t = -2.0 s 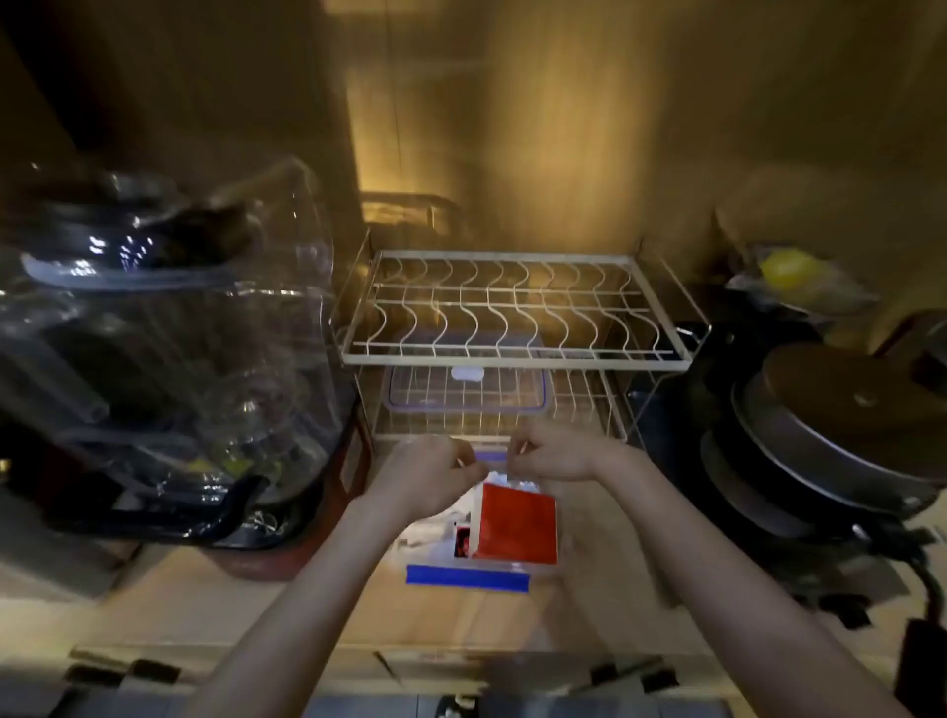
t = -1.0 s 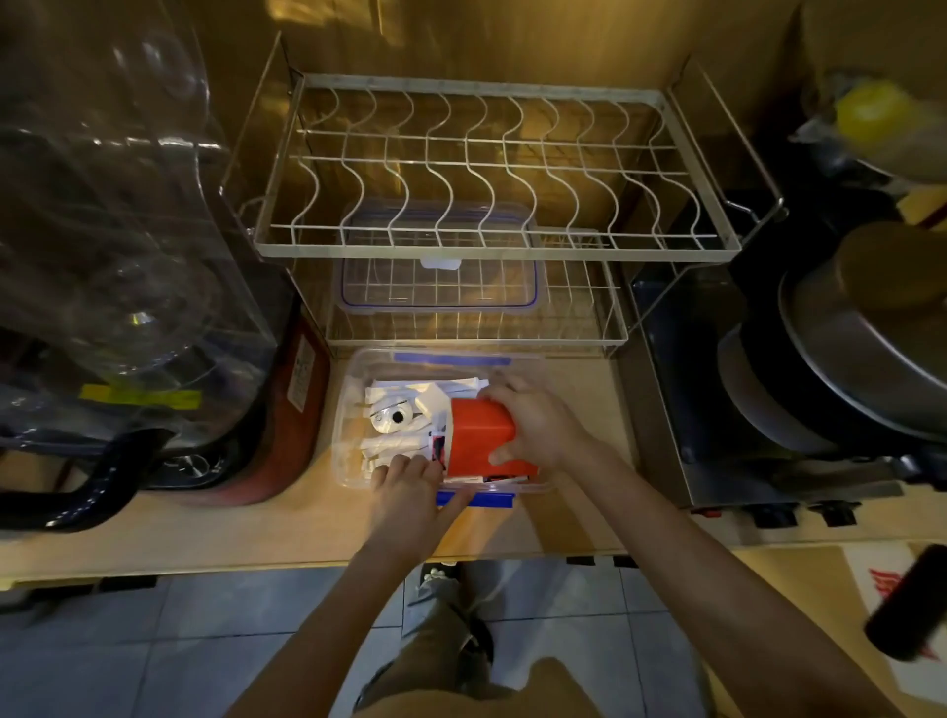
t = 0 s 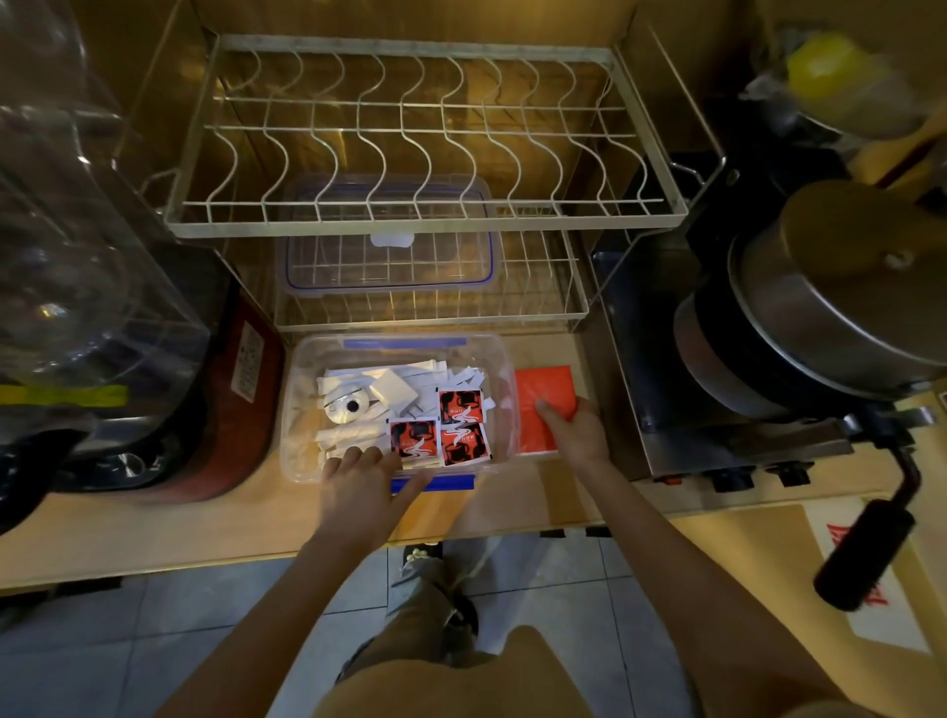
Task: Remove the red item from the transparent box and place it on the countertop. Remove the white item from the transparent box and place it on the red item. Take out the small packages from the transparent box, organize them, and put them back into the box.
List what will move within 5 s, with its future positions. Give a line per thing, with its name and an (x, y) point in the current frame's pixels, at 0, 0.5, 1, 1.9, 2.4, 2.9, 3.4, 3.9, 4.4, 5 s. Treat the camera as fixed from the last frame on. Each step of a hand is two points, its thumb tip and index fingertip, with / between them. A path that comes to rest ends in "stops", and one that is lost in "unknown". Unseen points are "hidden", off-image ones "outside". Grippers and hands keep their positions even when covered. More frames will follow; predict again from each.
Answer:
white charger block: (392, 389) (392, 389) (392, 389) (529, 351) (582, 352) (553, 371) stops
white earbud case with black dot: (349, 401) (349, 401) (349, 401) (481, 398) (560, 396) (560, 418) (548, 417) stops
red and black sachets: (448, 431) (448, 431) (448, 431) (448, 431) (448, 431) (448, 431) (448, 431) (448, 431) (433, 418) (403, 385)
left hand: (430, 472)/(397, 469) (391, 435)/(385, 421) (366, 424)/(352, 382) (390, 397)/(391, 375) (570, 415)/(564, 378) (549, 455)/(555, 422) (510, 387)/(509, 384) (421, 430)/(421, 401) (414, 418)/(417, 400) (399, 374)/(418, 374)
right hand: (533, 398)/(556, 403) (445, 380)/(448, 352) (389, 404)/(403, 374) (517, 366)/(533, 345) (577, 365)/(582, 355) (562, 378)/(556, 359) (547, 355)/(533, 334) (468, 406)/(447, 376) (456, 397)/(443, 388) (415, 385)/(424, 378)

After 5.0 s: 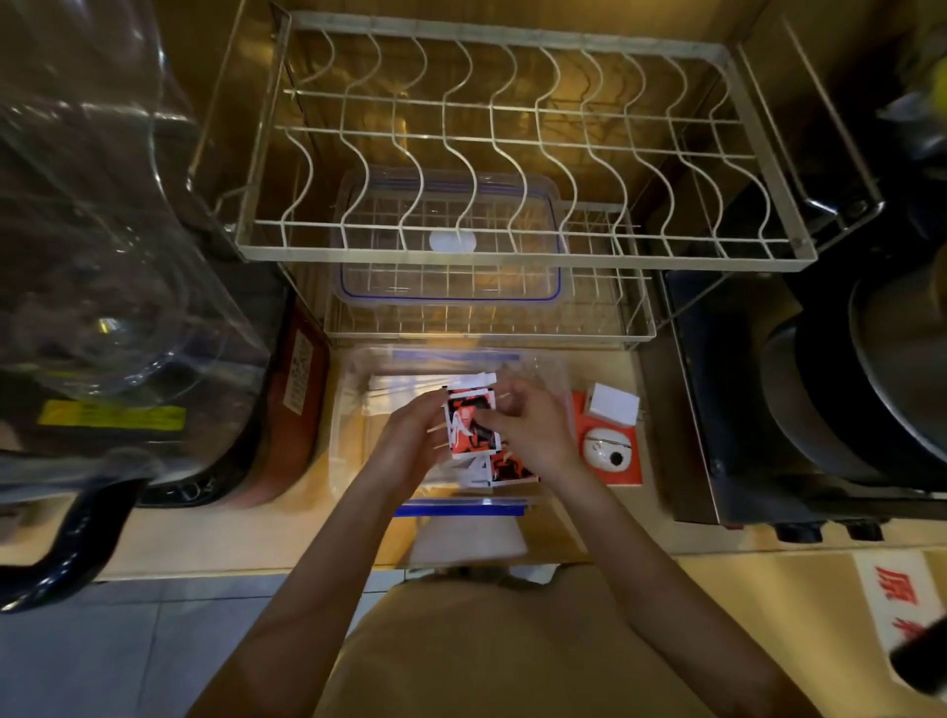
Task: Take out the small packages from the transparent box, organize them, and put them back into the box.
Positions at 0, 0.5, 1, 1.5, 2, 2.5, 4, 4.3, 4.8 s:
red and black sachets: (472, 423) (442, 434) (448, 433) (483, 431) (489, 441) (490, 444) (567, 404) (564, 409) (531, 458)
bundle of white stick packets: (414, 398) (414, 398) (414, 398) (414, 398) (414, 398) (414, 398) (414, 398) (414, 398) (435, 407)
left hand: (457, 398)/(476, 398) (438, 427)/(427, 388) (442, 426)/(434, 393) (475, 423)/(471, 394) (477, 438)/(484, 426) (469, 444)/(472, 443) (526, 495)/(528, 497) (511, 462)/(517, 455) (485, 429)/(480, 422)
right hand: (472, 410)/(483, 403) (509, 456)/(487, 443) (509, 432)/(497, 420) (474, 422)/(488, 399) (493, 440)/(482, 423) (496, 444)/(485, 433) (560, 408)/(550, 394) (559, 414)/(548, 397) (516, 437)/(508, 423)

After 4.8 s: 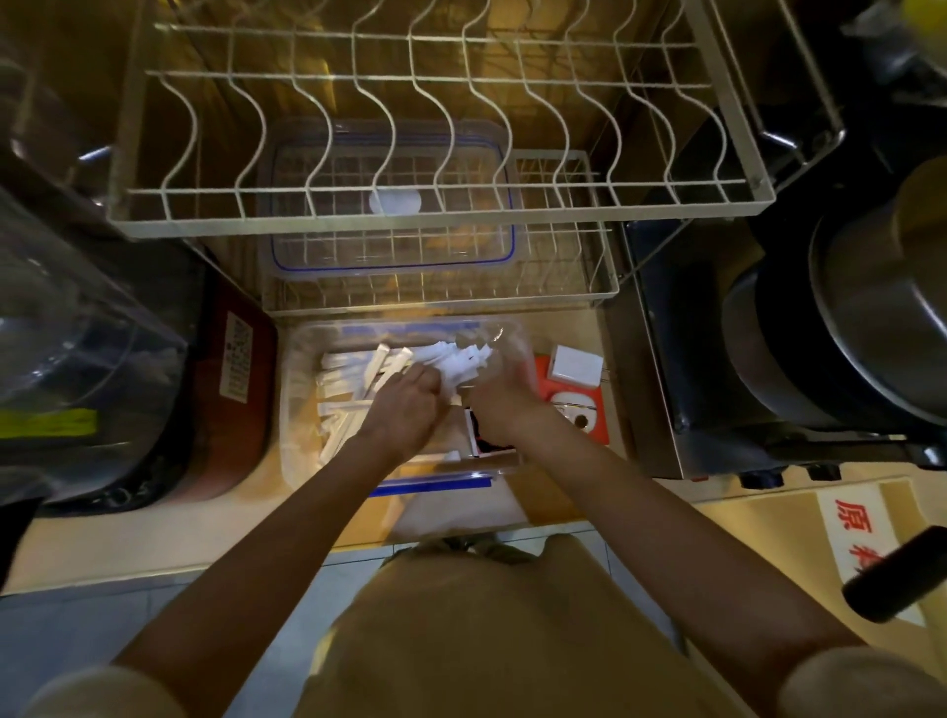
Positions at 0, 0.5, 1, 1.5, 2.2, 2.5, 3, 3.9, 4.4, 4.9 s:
bundle of white stick packets: (388, 385) (386, 389) (400, 382) (386, 375) (412, 369) (415, 371) (420, 360) (371, 361) (364, 360) (353, 367)
left hand: (448, 401)/(443, 394) (441, 409)/(445, 388) (381, 422)/(364, 362) (387, 420)/(362, 347) (429, 425)/(397, 343) (421, 398)/(408, 357) (408, 379)/(410, 364) (414, 383)/(422, 363) (436, 396)/(434, 358) (429, 404)/(427, 379)
right hand: (478, 408)/(472, 393) (477, 405)/(478, 391) (437, 445)/(440, 442) (436, 378)/(436, 380) (430, 416)/(424, 408) (430, 410)/(410, 400) (448, 405)/(436, 402) (362, 383)/(377, 345) (373, 372)/(376, 353) (364, 382)/(369, 366)

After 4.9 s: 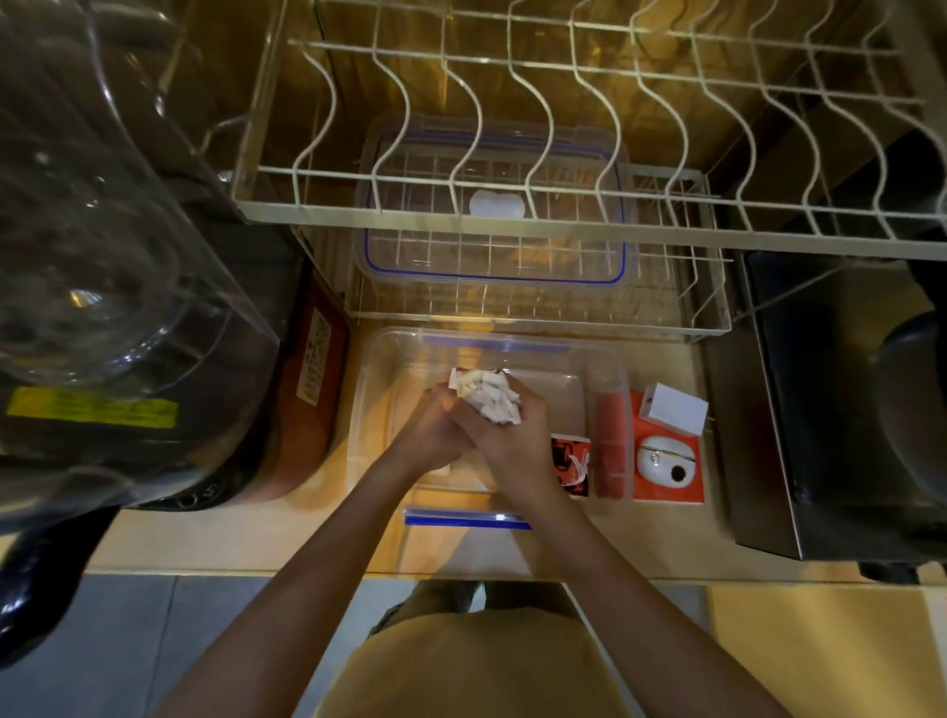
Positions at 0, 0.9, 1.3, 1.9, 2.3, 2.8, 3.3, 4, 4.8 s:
bundle of white stick packets: (485, 397) (506, 395) (519, 408) (457, 459) (465, 473) (482, 465) (484, 483) stops
left hand: (511, 432)/(513, 404) (488, 407)/(511, 402) (490, 440)/(491, 409) (440, 473)/(458, 428) (465, 447)/(464, 442) (467, 451)/(460, 416) (467, 451)/(457, 442) (468, 448)/(464, 438) (467, 456)/(459, 431)
right hand: (447, 400)/(458, 384) (466, 406)/(473, 386) (513, 383)/(525, 354) (471, 462)/(453, 434) (454, 486)/(452, 449) (562, 378)/(527, 399) (503, 407)/(486, 423) (519, 393)/(509, 430) (518, 406)/(518, 446)

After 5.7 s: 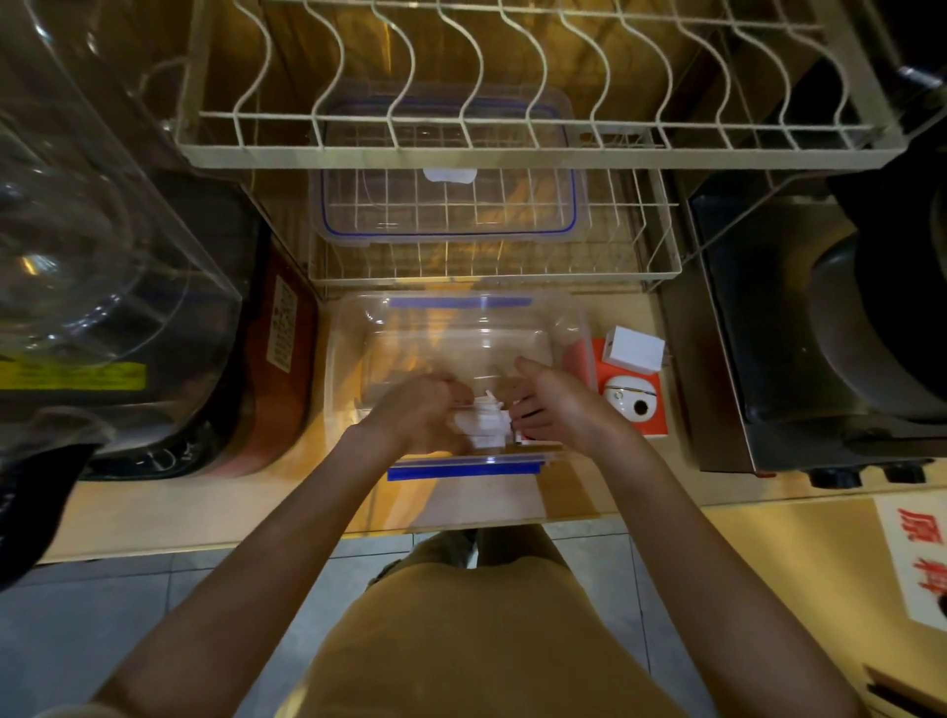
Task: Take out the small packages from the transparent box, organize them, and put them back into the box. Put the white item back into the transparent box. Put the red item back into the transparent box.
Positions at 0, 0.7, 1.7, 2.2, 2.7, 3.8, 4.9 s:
red rectangular pack: (626, 386) (626, 386) (626, 386) (626, 386) (626, 386) (626, 386) (649, 391)
white charger block: (635, 349) (635, 349) (656, 321) (487, 346) (474, 350) (498, 339) (498, 339)
white earbud case with black dot: (630, 398) (630, 398) (656, 383) (551, 334) (515, 342) (538, 337) (537, 338)
bundle of white stick packets: (476, 423) (447, 429) stops
left hand: (473, 437)/(476, 395) (632, 347)/(612, 343) (685, 340)/(639, 318) (505, 375)/(469, 328) (488, 374)/(478, 320) (491, 368)/(492, 345) (645, 348)/(639, 337)
right hand: (509, 360)/(498, 398) (654, 383)/(667, 370) (636, 386)/(672, 378) (528, 342)/(553, 322) (503, 348)/(536, 328) (518, 365)/(533, 331) (697, 426)/(682, 416)

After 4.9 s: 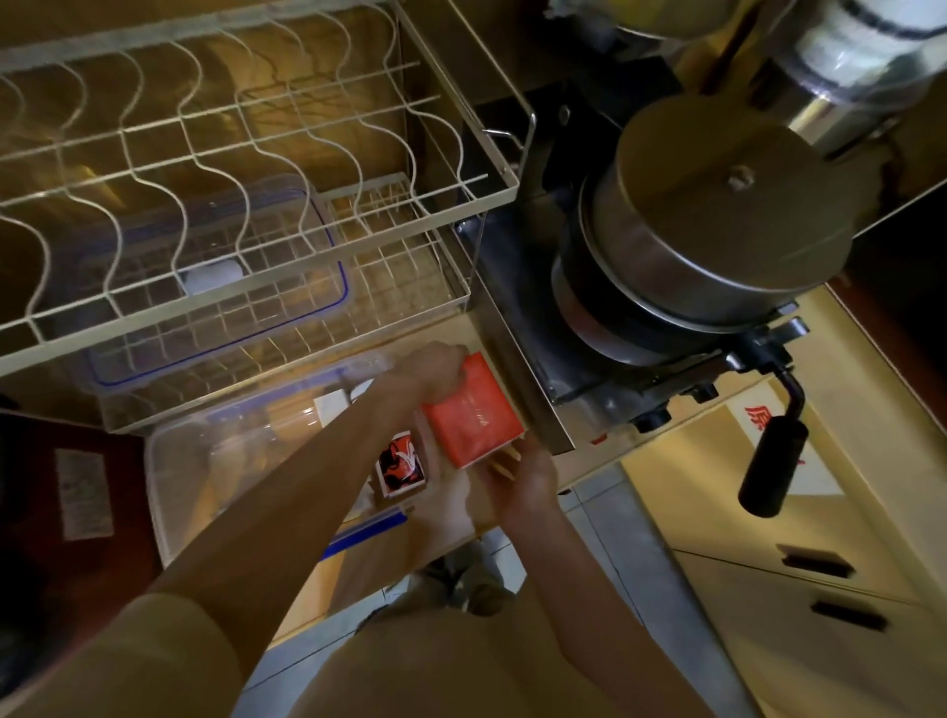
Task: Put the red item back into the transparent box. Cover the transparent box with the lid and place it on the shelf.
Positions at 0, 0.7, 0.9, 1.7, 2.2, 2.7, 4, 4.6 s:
red rectangular pack: (472, 410) (338, 393) (271, 439) (245, 463) (248, 459) (248, 462) stops
clear lid with blue seal: (212, 280) (212, 280) (212, 280) (212, 280) (212, 280) (212, 280) (222, 310) (324, 448)
left hand: (460, 372)/(460, 360) (288, 358)/(277, 340) (213, 425)/(202, 407) (245, 504)/(171, 460) (258, 498)/(188, 459) (258, 494)/(207, 456) (190, 417)/(216, 400) (173, 525)/(175, 446)
right hand: (515, 428)/(497, 425) (390, 379)/(382, 361) (323, 419)/(301, 383) (285, 459)/(283, 440) (291, 485)/(280, 436) (302, 471)/(290, 450) (355, 357)/(332, 339) (429, 428)/(420, 406)

